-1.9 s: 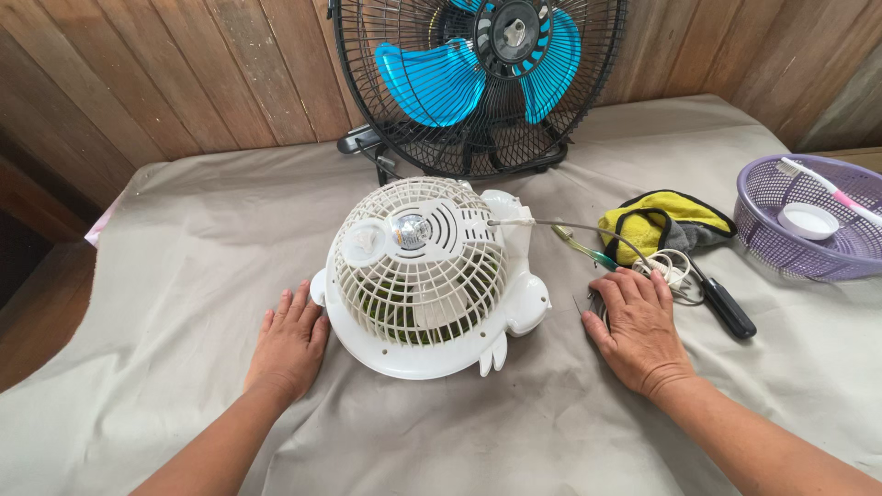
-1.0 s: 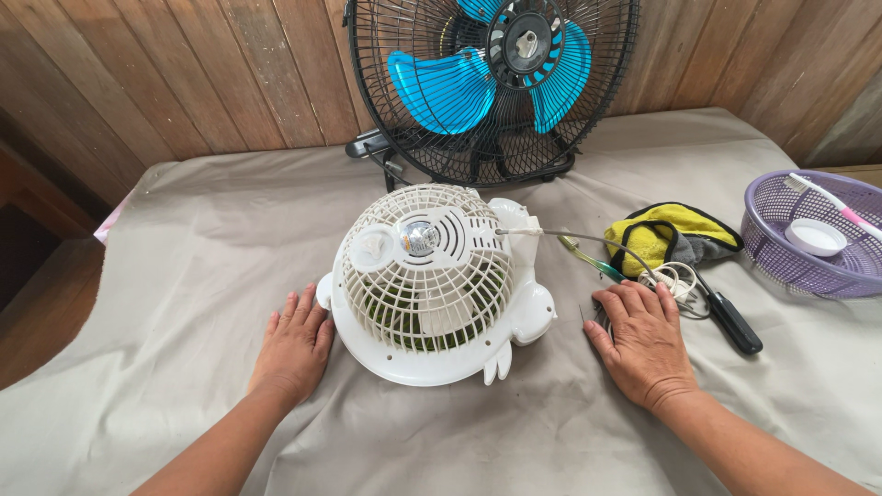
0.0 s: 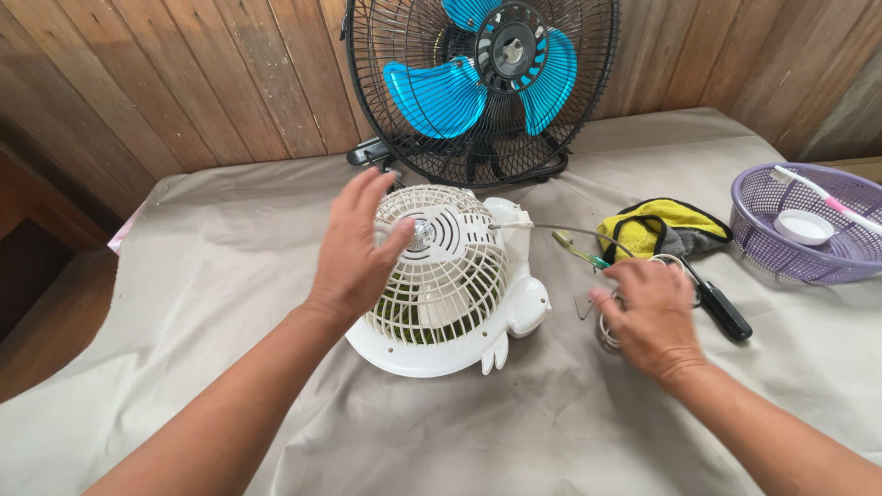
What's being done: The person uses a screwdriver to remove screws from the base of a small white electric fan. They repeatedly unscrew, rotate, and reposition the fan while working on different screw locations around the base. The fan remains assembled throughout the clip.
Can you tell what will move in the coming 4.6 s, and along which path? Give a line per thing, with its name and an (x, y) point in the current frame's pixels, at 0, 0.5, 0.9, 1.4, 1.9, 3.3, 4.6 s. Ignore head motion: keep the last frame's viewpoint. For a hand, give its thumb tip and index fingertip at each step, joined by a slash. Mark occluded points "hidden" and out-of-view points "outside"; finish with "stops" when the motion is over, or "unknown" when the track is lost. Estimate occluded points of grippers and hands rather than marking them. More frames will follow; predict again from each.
black-handled screwdriver: (715, 302) (705, 283) (738, 216) (606, 207) (576, 240) (583, 267) (590, 254)
left hand: (407, 222)/(389, 178) (444, 237)/(432, 194) (447, 236)/(433, 193) (454, 225)/(440, 191) (453, 246)/(439, 200) (446, 251)/(448, 208) (476, 278)/(453, 220)
right hand: (595, 297)/(608, 275) (706, 303)/(721, 284) (745, 215)/(754, 214) (607, 192)/(621, 170) (571, 228)/(596, 212) (563, 269)/(592, 250) (570, 251)/(599, 241)

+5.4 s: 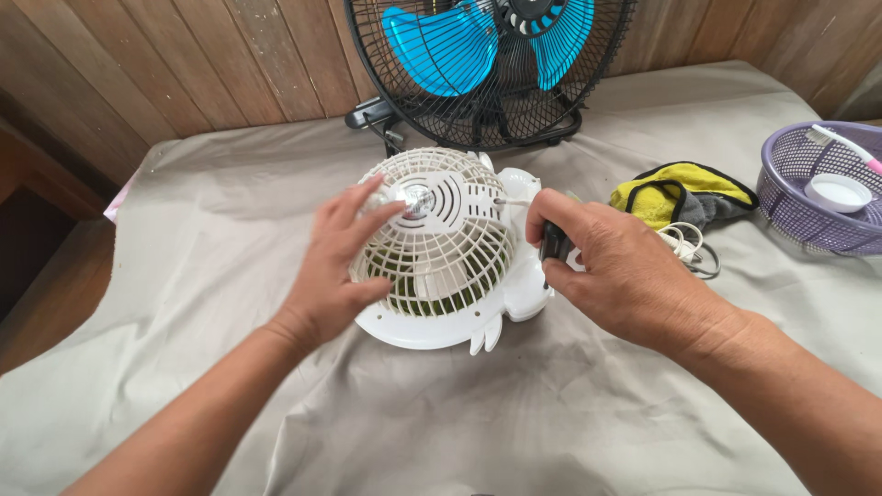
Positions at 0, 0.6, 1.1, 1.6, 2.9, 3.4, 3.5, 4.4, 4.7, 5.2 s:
black-handled screwdriver: (554, 245) (542, 230) (609, 203) (606, 323) (571, 248) (549, 245) (551, 245) (511, 289) (506, 289) (504, 291)
left hand: (383, 287)/(399, 204) (366, 299)/(377, 213) (425, 289)/(375, 195) (485, 304)/(417, 235) (487, 299)/(415, 215) (488, 300)/(416, 216) (488, 299)/(416, 218) (490, 298)/(421, 216) (485, 272)/(439, 212) (472, 213)/(468, 200)
right hand: (543, 269)/(541, 236) (536, 246)/(527, 219) (602, 177)/(628, 169) (575, 295)/(575, 304) (563, 251)/(587, 229) (534, 245)/(563, 224) (537, 248)/(566, 227) (498, 247)/(519, 224) (496, 257)/(511, 231) (477, 257)/(493, 232)

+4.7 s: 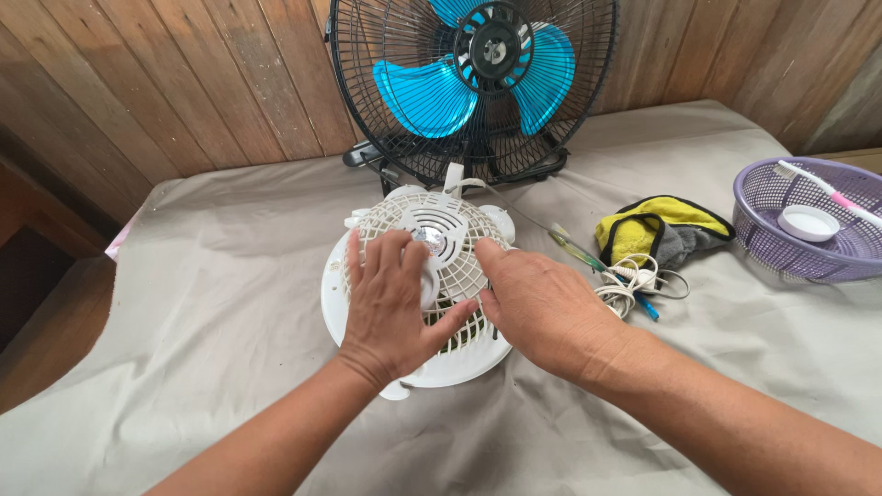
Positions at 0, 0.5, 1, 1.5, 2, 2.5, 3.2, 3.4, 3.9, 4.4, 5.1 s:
black-handled screwdriver: (495, 328) (493, 330) (498, 301) (499, 302) (502, 300) (495, 307) (499, 292) (499, 305) (500, 301) (498, 308) (498, 293)
left hand: (476, 312)/(431, 256) (462, 255)/(458, 243) (495, 332)/(479, 302) (503, 336)/(493, 299) (507, 337)/(485, 306) (504, 341)/(509, 308) (499, 339)/(500, 301) (497, 341)/(511, 291) (502, 340)/(504, 284) (496, 337)/(506, 291) (509, 347)/(506, 278)
right hand: (485, 297)/(498, 272) (467, 299)/(482, 274) (500, 313)/(490, 292) (492, 299)/(497, 275) (488, 294)/(507, 267) (491, 301)/(490, 276) (482, 298)/(481, 264) (486, 290)/(509, 275) (489, 311)/(499, 273) (497, 309)/(478, 282) (489, 303)/(491, 262)

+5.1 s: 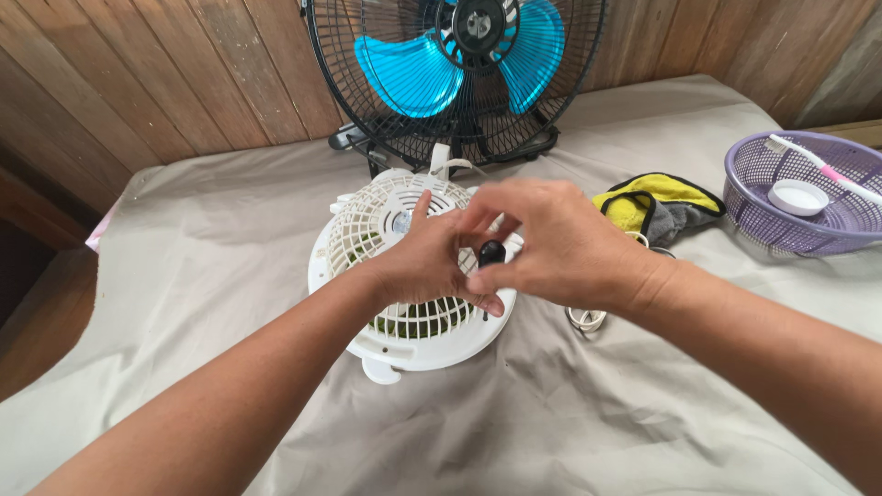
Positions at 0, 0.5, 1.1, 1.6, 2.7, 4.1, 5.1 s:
left hand: (502, 319)/(499, 251) (492, 318)/(493, 287) (479, 313)/(496, 281) (485, 312)/(506, 278) (489, 303)/(499, 259) (485, 305)/(498, 273) (487, 311)/(500, 264)
right hand: (481, 274)/(484, 233) (503, 262)/(474, 250) (502, 267)/(468, 259) (497, 269)/(494, 250) (488, 259)/(492, 237) (499, 264)/(479, 243) (484, 257)/(497, 239)

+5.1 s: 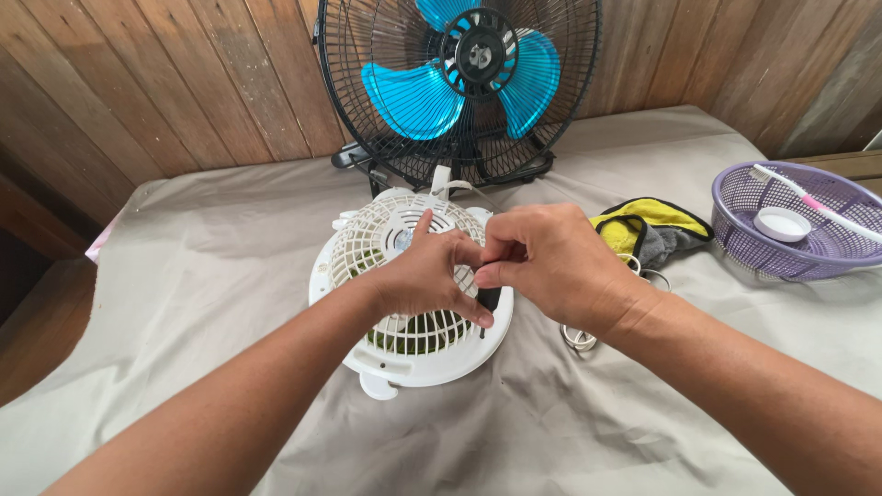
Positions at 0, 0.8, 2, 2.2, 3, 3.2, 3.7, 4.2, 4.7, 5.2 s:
black-handled screwdriver: (488, 296) (482, 297) (577, 312) (577, 314) (561, 319) (563, 325) (570, 298) (610, 296) (663, 293) (613, 270)
bundled white power cord: (593, 317) (593, 317) (593, 317) (593, 317) (593, 317) (593, 317) (593, 317) (566, 311) (567, 242) (215, 116)
left hand: (487, 331)/(500, 285) (464, 309)/(490, 268) (473, 295)/(440, 213) (415, 251)/(387, 206) (336, 246)/(341, 260) (332, 252)/(334, 265) (317, 329)/(325, 333) (322, 283)/(298, 273) (423, 257)/(422, 200) (265, 122)/(264, 135)
right hand: (485, 279)/(497, 262) (484, 293)/(465, 270) (525, 264)/(515, 276) (523, 271)/(520, 282) (507, 275)/(511, 293) (508, 272)/(514, 291) (514, 259)/(521, 272) (552, 317)/(585, 265) (556, 246)/(578, 252) (547, 193)/(546, 197)

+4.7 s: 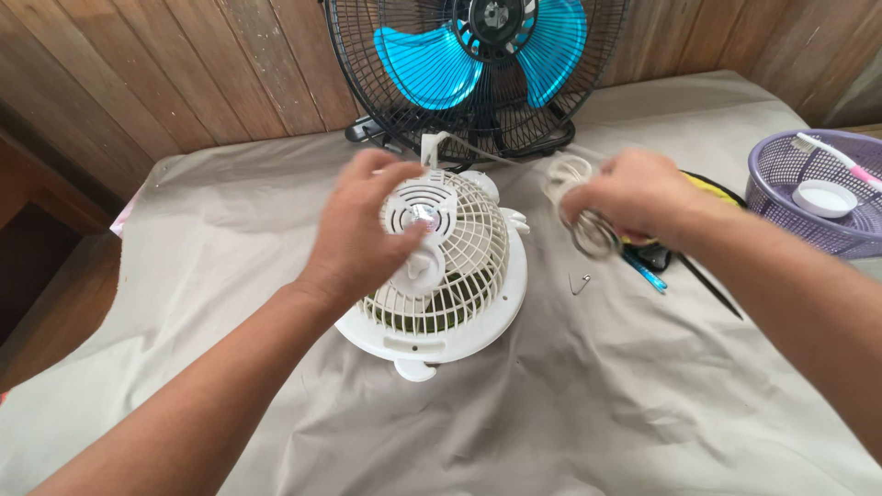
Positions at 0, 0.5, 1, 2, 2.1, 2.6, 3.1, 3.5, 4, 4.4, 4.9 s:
black-handled screwdriver: (685, 262) (631, 237) (589, 230) (540, 242) (537, 242) (521, 245) (506, 249) (499, 259) (500, 265) (502, 282) (504, 256)
bundled white power cord: (580, 204) (212, 76) (313, 207) stops
left hand: (429, 224)/(427, 162) (265, 83)/(267, 99) (457, 222)/(422, 168) (471, 227)/(437, 170) stops
right hand: (570, 213)/(594, 219) (562, 155)/(560, 159) (566, 191)/(586, 179) (519, 239)/(550, 241) (516, 238)/(547, 239) (504, 240)/(532, 224) (486, 245)/(521, 231) (493, 259)/(506, 237) (501, 275)/(488, 238) (501, 241)/(516, 217) (493, 271)/(495, 230)

